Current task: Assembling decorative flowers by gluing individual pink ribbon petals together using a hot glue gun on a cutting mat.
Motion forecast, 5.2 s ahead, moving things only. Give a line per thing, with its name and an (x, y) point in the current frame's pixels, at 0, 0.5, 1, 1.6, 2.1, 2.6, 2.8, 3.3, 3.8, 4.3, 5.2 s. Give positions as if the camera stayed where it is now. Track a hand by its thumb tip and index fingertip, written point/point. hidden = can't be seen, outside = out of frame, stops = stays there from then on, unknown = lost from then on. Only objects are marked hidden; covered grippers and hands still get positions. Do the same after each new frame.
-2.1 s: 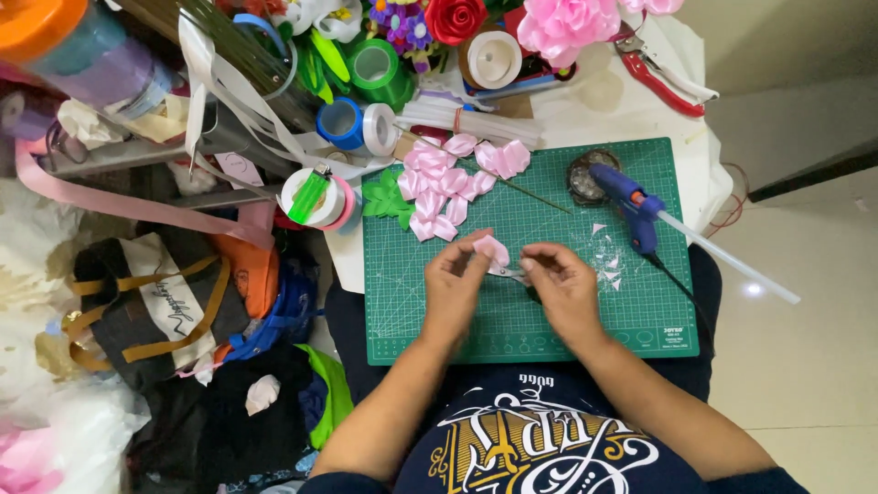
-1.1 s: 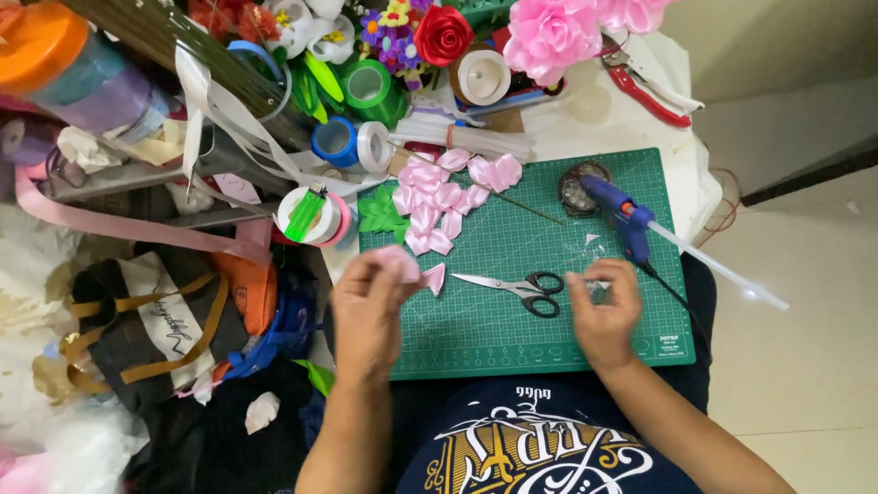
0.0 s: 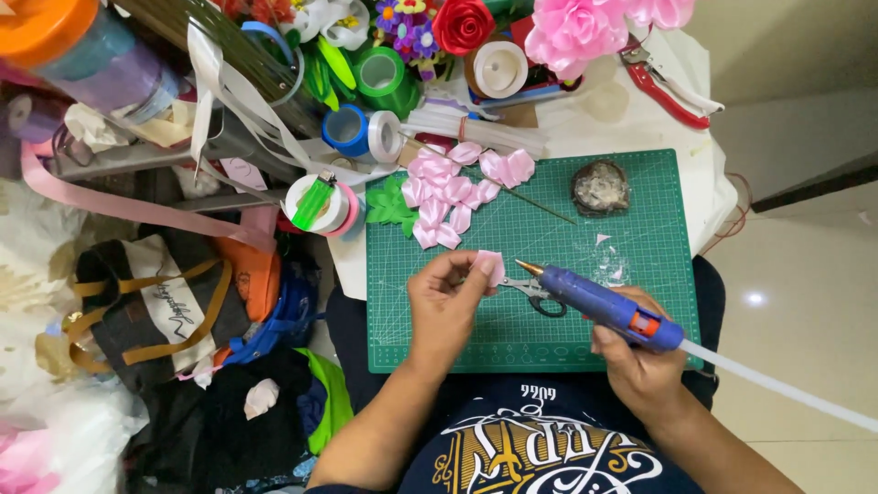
blue hot glue gun: (613, 309) (590, 308) (591, 306) (593, 294) (627, 199) stops
pink ribbon petal: (488, 268) (493, 271) (493, 268) (491, 268) (437, 259) (413, 255) (414, 259) (416, 269) (484, 256) (486, 263) (499, 282)
pink ribbon petal: (460, 189) (460, 189) (460, 189) (460, 189) (460, 189) (460, 189) (460, 189) (453, 192) (504, 244) (521, 267) (523, 286)
left hand: (490, 264)/(491, 261) (495, 266)/(496, 265) (495, 267)/(496, 263) (491, 265)/(492, 261) (436, 252)/(439, 254) (409, 248)/(413, 250) (413, 250)/(416, 253) (417, 264)/(421, 267) (488, 248)/(489, 251) (487, 260)/(485, 259) (507, 283)/(511, 282)
right hand: (597, 327)/(601, 305) (578, 324)/(582, 300) (578, 321)/(586, 299) (580, 314)/(587, 296) (618, 218)/(629, 224) (635, 278)/(661, 278) (539, 244)/(527, 234) (461, 204)/(455, 189) (497, 257)/(502, 225) (523, 269)/(519, 263) (515, 285)/(519, 286)

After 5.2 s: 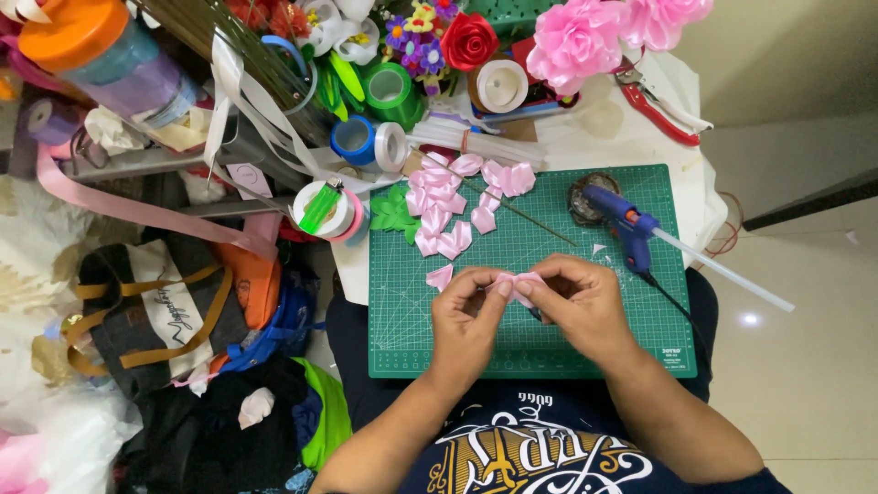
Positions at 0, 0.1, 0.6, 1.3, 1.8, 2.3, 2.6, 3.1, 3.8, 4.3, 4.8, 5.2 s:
blue hot glue gun: (621, 211) (621, 211) (621, 211) (621, 211) (621, 211) (621, 211) (621, 211) (621, 211) (621, 211) (621, 211) (636, 213) (589, 293)
pink ribbon petal: (501, 281) (501, 281) (503, 285) (500, 289) (500, 295) (485, 288) (489, 291) (498, 267) (479, 252) (460, 252) stops
pink ribbon petal: (525, 281) (526, 281) (527, 282) (524, 292) (522, 294) (509, 295) (511, 283) (516, 280) (492, 270) (479, 262) (469, 259) (476, 252)
left hand: (509, 282)/(513, 282) (510, 282)/(514, 282) (517, 286)/(514, 281) (510, 283)/(513, 286) (517, 296)/(514, 285) (498, 283)/(502, 282) (512, 298)/(489, 245) (401, 256)/(403, 256) (512, 293)/(498, 259) (491, 271)/(485, 268) (480, 264)/(477, 264) (486, 255)/(479, 259)
right hand: (516, 285)/(520, 286) (517, 285)/(521, 286) (517, 281)/(520, 290) (522, 288)/(522, 283) (524, 289)/(524, 290) (513, 290)/(513, 284) (518, 284)/(519, 281) (526, 277)/(528, 271) (507, 266)/(508, 262) (614, 266)/(648, 275) (619, 227)/(635, 234) (577, 309)/(576, 300)

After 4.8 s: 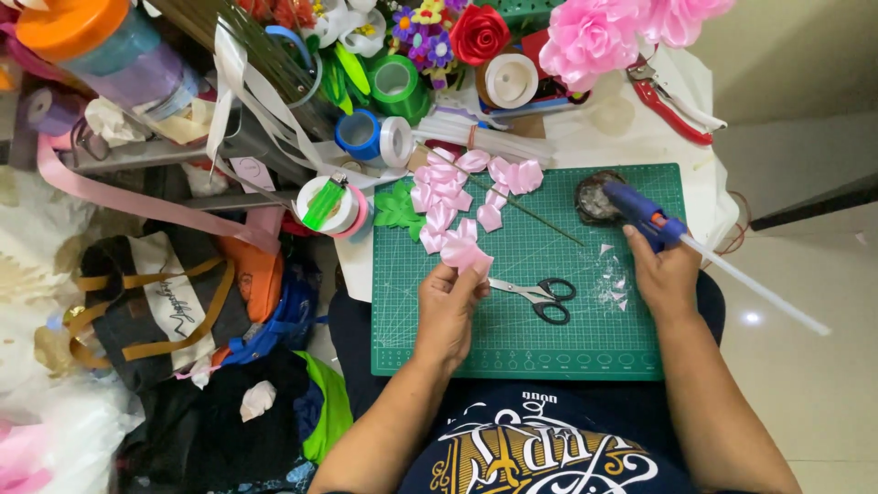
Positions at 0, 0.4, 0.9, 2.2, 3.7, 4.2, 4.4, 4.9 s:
blue hot glue gun: (646, 214) (599, 298) (577, 298) (637, 222) stops
pink ribbon petal: (456, 252) (460, 248) (461, 251) (429, 246) (387, 247) (403, 251) (406, 256) (439, 252)
pink ribbon petal: (476, 261) (482, 254) (483, 254) (451, 248) (408, 250) (426, 256) (429, 259) (465, 255)
pink ribbon petal: (488, 217) (488, 217) (488, 217) (488, 217) (488, 217) (482, 214) (493, 224) (525, 253)
left hand: (486, 265)/(483, 264) (492, 255)/(485, 259) (496, 258)/(490, 261) (458, 250)/(453, 257) (412, 251)/(413, 252) (433, 257)/(430, 261) (439, 259)/(434, 263) (473, 257)/(470, 262)
right hand: (627, 228)/(643, 234) (584, 312)/(584, 302) (568, 309)/(568, 303) (627, 238)/(642, 242) (633, 300)/(672, 301) (481, 227)/(471, 229) (475, 216)/(477, 220) (510, 269)/(511, 268)

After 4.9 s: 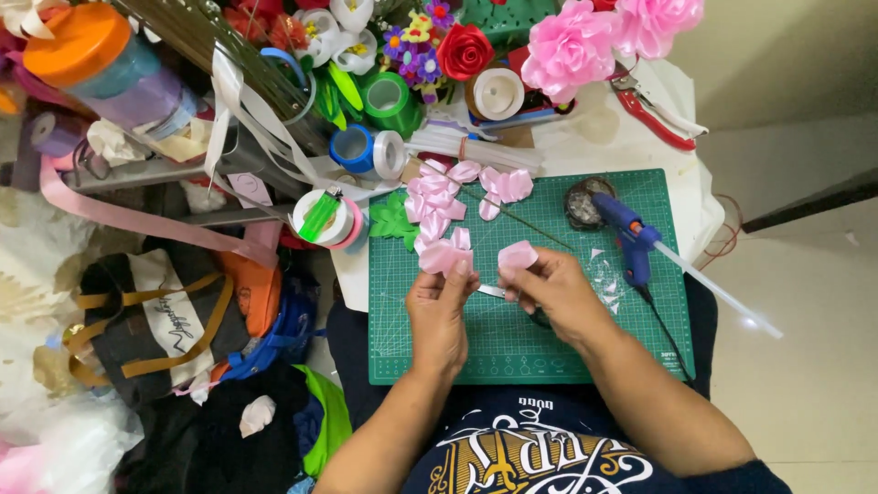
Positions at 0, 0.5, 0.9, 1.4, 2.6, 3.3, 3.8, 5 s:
pink ribbon petal: (434, 258) (467, 264) (473, 267) (476, 268) (473, 273) (473, 276) (474, 276) (503, 264)
pink ribbon petal: (458, 261) (486, 271) (494, 276) (495, 277) (494, 278) (493, 287) (493, 289) (504, 289)
pink ribbon petal: (516, 257) (516, 264) (520, 262) (518, 263) (521, 290) (523, 292) (520, 299) (519, 308)
left hand: (466, 262)/(463, 267) (500, 276)/(500, 268) (504, 281)/(505, 274) (508, 282)/(507, 277) (510, 281)/(510, 280) (517, 288)/(512, 285) (517, 290)/(513, 291) (509, 305)/(493, 256)
right hand: (503, 273)/(504, 272) (505, 284)/(507, 283) (512, 281)/(511, 291) (519, 261)/(516, 254) (515, 285)/(514, 289) (516, 286)/(515, 290) (518, 290)/(516, 288) (519, 269)/(522, 249)

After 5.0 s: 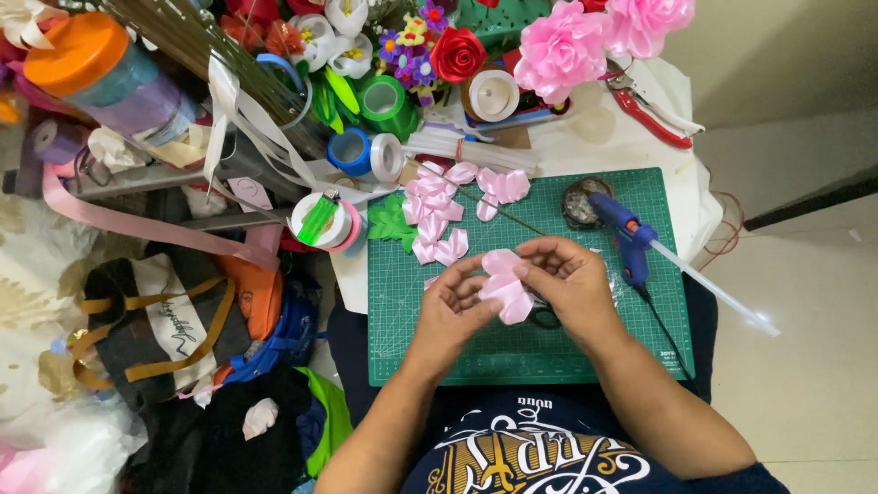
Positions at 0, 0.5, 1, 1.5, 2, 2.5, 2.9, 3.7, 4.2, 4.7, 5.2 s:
blue hot glue gun: (623, 221) (623, 221) (622, 222) (633, 254) (570, 304) (566, 306) (567, 307) (569, 307) (624, 225) (618, 218) (617, 219)
pink ribbon petal: (499, 263) (486, 268) (426, 244) (454, 249) (466, 256) (470, 257) (471, 259) (472, 259) (466, 255) (462, 255) (473, 259)
pink ribbon petal: (501, 288) (477, 290) (431, 265) (458, 274) (473, 280) (480, 282) (482, 283) (484, 283) (477, 280) (477, 279) (493, 276)
pink ribbon petal: (514, 307) (486, 314) (432, 287) (463, 298) (476, 303) (480, 304) (481, 306) (482, 307) (478, 305) (483, 302) (511, 287)
left hand: (505, 305)/(489, 256) (491, 281)/(483, 262) (425, 252)/(423, 238) (464, 257)/(455, 247) (476, 264)/(466, 257) (484, 264)/(473, 256) (486, 265)/(474, 257) (486, 267)/(476, 260) (475, 263)/(466, 251) (472, 261)/(462, 247) (489, 260)/(472, 248)
right hand: (515, 269)/(518, 248) (519, 296)/(532, 264) (623, 265)/(664, 237) (611, 271)/(609, 274) (562, 314)/(564, 312) (559, 316)/(561, 310) (559, 318)/(562, 312) (560, 317)/(562, 313) (615, 239)/(631, 245) (606, 255)/(643, 240) (519, 290)/(510, 273)

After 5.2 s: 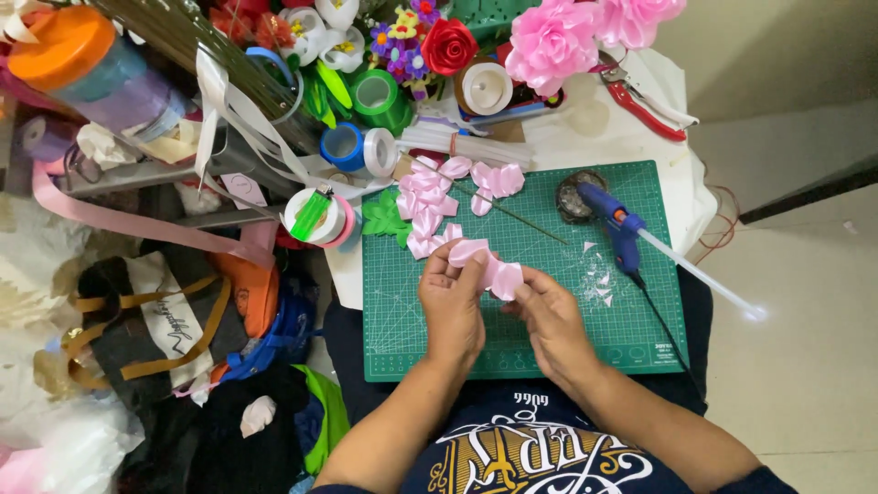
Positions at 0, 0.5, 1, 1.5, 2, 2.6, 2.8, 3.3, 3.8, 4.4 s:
pink ribbon petal: (468, 252) (473, 244) (483, 246) (483, 246) (485, 249) (495, 252) (503, 252) (508, 265) (507, 283) (507, 297)
pink ribbon petal: (488, 269) (497, 247) hidden hidden hidden hidden hidden hidden hidden hidden
pink ribbon petal: (506, 280) (520, 247) (512, 247) (502, 249) (503, 248) (506, 248) (511, 248) (514, 277) (514, 293) (517, 305)
left hand: (484, 253)/(466, 242) (489, 240)/(470, 233) (499, 242)/(488, 231) (492, 243)/(487, 227) (493, 246)/(495, 229) (502, 251)/(503, 241) (503, 253)/(504, 243) (495, 256)/(504, 252) (508, 276)/(497, 237) (509, 288)/(515, 240)
right hand: (514, 283)/(505, 267) (508, 245)/(517, 234) (507, 245)/(505, 238) (507, 242)/(505, 238) (505, 246)/(502, 245) (509, 248)/(506, 251) (507, 245)/(505, 251) (507, 266)/(514, 264) (513, 292)/(514, 293) (515, 304)/(514, 304)

